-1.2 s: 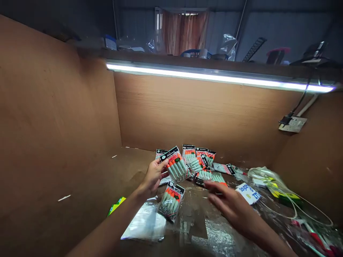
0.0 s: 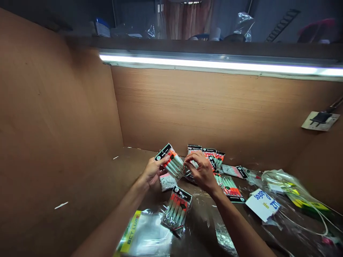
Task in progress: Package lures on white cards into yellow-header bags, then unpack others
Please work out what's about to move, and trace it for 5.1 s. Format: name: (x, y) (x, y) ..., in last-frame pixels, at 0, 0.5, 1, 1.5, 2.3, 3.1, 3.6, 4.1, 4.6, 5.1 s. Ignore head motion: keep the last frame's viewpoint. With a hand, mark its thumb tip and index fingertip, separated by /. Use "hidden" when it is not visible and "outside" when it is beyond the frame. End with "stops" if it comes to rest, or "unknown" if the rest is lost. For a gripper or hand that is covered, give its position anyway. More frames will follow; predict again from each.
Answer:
black-header lure packet: (171, 161) (182, 169) (182, 180) (185, 178) (204, 154) (163, 155) (141, 159) stops
black-header lure packet: (177, 210) (177, 210) (177, 210) (177, 210) (177, 210) (178, 208) (171, 192) (159, 185) (164, 180) (163, 182)
left hand: (171, 157)/(171, 156) (178, 172)/(181, 171) (181, 180)/(185, 180) (187, 171)/(188, 167) (180, 167)/(179, 165) (178, 224)/(174, 192) (170, 200)/(172, 188) (162, 190)/(165, 182) (153, 179)/(167, 181) (159, 182)/(161, 183)
right hand: (187, 162)/(186, 164) (194, 158)/(194, 161) (188, 171)/(189, 174) (190, 170)/(185, 165) (214, 153)/(211, 155) (171, 157)/(170, 153) (177, 182)/(176, 181) (178, 189)/(177, 192) (183, 173)/(181, 176) (178, 182)/(179, 180)

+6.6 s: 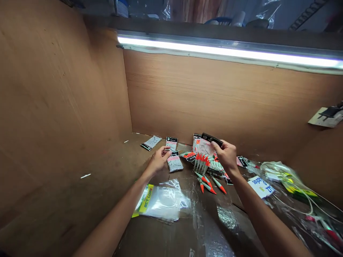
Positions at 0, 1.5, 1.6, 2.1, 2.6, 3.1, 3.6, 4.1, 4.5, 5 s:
black-header lure packet: (207, 146) (129, 154) stops
black-header lure packet: (175, 162) (172, 160) (170, 158) (174, 159) (181, 165) (196, 159) (176, 139) (161, 145) (151, 150) (140, 154)
black-header lure packet: (171, 143) (171, 143) (171, 143) (171, 143) (171, 143) (171, 143) (171, 143) (171, 143) (166, 147) (164, 140)
left hand: (173, 152)/(171, 148) (172, 151)/(170, 154) (173, 150)/(171, 154) (174, 150)/(172, 153) (184, 152)/(181, 153) (173, 134)/(174, 135) (175, 145)/(173, 139) (152, 142)/(148, 134) (154, 142)/(152, 135) (169, 137)/(171, 138)
right hand: (216, 141)/(215, 144) (183, 160)/(183, 162) (182, 159)/(183, 162) (182, 162)/(182, 165) (191, 154)/(189, 142) (208, 145)/(206, 144) (186, 137)/(185, 133) (172, 142)/(174, 140) (174, 143)/(176, 141) (177, 132)/(176, 130)

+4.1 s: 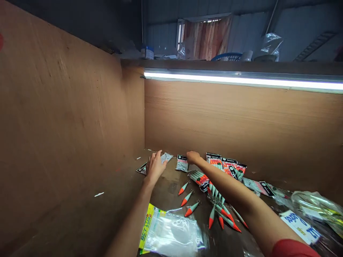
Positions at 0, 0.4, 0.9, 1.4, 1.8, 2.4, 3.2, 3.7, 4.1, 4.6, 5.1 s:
black-header lure packet: (177, 164) (166, 168) (153, 172) stops
black-header lure packet: (182, 163) (180, 165) (182, 159) (199, 161) (206, 159) (198, 162) (203, 170) (204, 170) (204, 171) (179, 153) (141, 169)
left hand: (166, 160)/(162, 151) (168, 160)/(166, 153) (185, 156)/(186, 156) (195, 158)/(195, 158) (197, 160)/(195, 158) (191, 160)/(189, 160) (200, 167)/(197, 164) (208, 178)/(208, 166) (199, 170)/(193, 149) (179, 153)/(178, 151) (176, 160)/(179, 150)
right hand: (185, 161)/(187, 158) (186, 161)/(188, 159) (192, 151)/(191, 149) (203, 170)/(204, 173) (208, 167)/(207, 170) (203, 174)/(206, 156) (217, 163)/(215, 151) (205, 159)/(202, 160) (205, 160)/(204, 162) (201, 162)/(198, 157) (206, 185)/(200, 173)

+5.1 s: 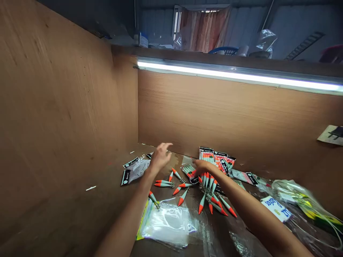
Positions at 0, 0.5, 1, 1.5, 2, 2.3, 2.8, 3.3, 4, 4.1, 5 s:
black-header lure packet: (190, 172) (191, 178) (189, 162) (188, 156) (187, 156) (184, 157) (180, 158) (187, 158) (200, 154) (195, 155) (162, 160)
left hand: (170, 153)/(173, 144) (184, 181)/(190, 177) (184, 159)/(185, 161) (188, 152)/(186, 154) (193, 157)/(191, 153) (188, 153)/(186, 156) (182, 153)/(181, 156) (192, 160)/(189, 154) (182, 145)/(180, 142) (182, 145)/(180, 142) (161, 147)/(150, 134)
right hand: (198, 176)/(193, 165) (191, 169)/(193, 169) (198, 151)/(195, 150) (199, 161)/(199, 162) (201, 162)/(202, 163) (198, 165)/(199, 166) (196, 175)/(196, 174) (193, 154)/(192, 152) (205, 145)/(204, 146) (204, 146)/(203, 148) (215, 150)/(213, 148)

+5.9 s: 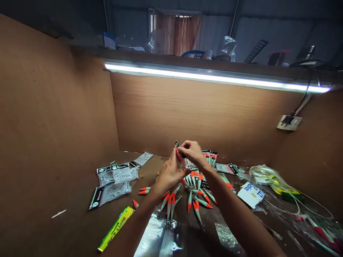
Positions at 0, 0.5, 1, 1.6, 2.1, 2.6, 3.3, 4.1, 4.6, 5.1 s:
black-header lure packet: (181, 155) (166, 151) (172, 156) (164, 157) (173, 164) (172, 155) (147, 163) (120, 172) stops
black-header lure packet: (227, 183) (227, 183) (227, 183) (227, 183) (227, 183) (227, 183) (226, 184) (197, 165) (174, 153) (170, 160)
left hand: (186, 168)/(179, 150) (167, 149)/(168, 150) unknown
right hand: (180, 148)/(181, 151) (180, 155)/(179, 153) (182, 157)/(183, 157) (180, 168)/(178, 165) (174, 153)/(174, 152) (176, 145)/(175, 145) (229, 182)/(234, 184) (201, 153)/(198, 156) (185, 161)/(186, 164) (180, 173)/(178, 174)

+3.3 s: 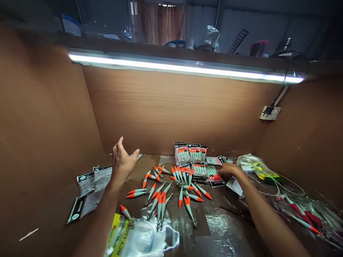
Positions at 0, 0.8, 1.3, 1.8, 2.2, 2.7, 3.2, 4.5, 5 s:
black-header lure packet: (134, 165) (101, 179) stops
black-header lure packet: (215, 177) (183, 164) (159, 153) (155, 160) (154, 156) (157, 153) (144, 150) (113, 167) (113, 167)
black-header lure packet: (200, 172) (200, 172) (200, 172) (200, 172) (200, 172) (200, 172) hidden hidden (168, 160)
left hand: (138, 149)/(122, 137) (182, 170)/(180, 158) (163, 152)/(163, 153) (161, 154)/(163, 154) (159, 154)/(158, 153) (147, 149)/(142, 141) (144, 154)/(141, 153) (150, 152)/(145, 142) (171, 157)/(176, 160)
right hand: (218, 174)/(223, 175) (188, 150)/(185, 153) (172, 160)/(173, 162) (167, 173)/(164, 174) (171, 147)/(170, 137) (166, 146)/(164, 146) (174, 152)/(173, 145) unknown

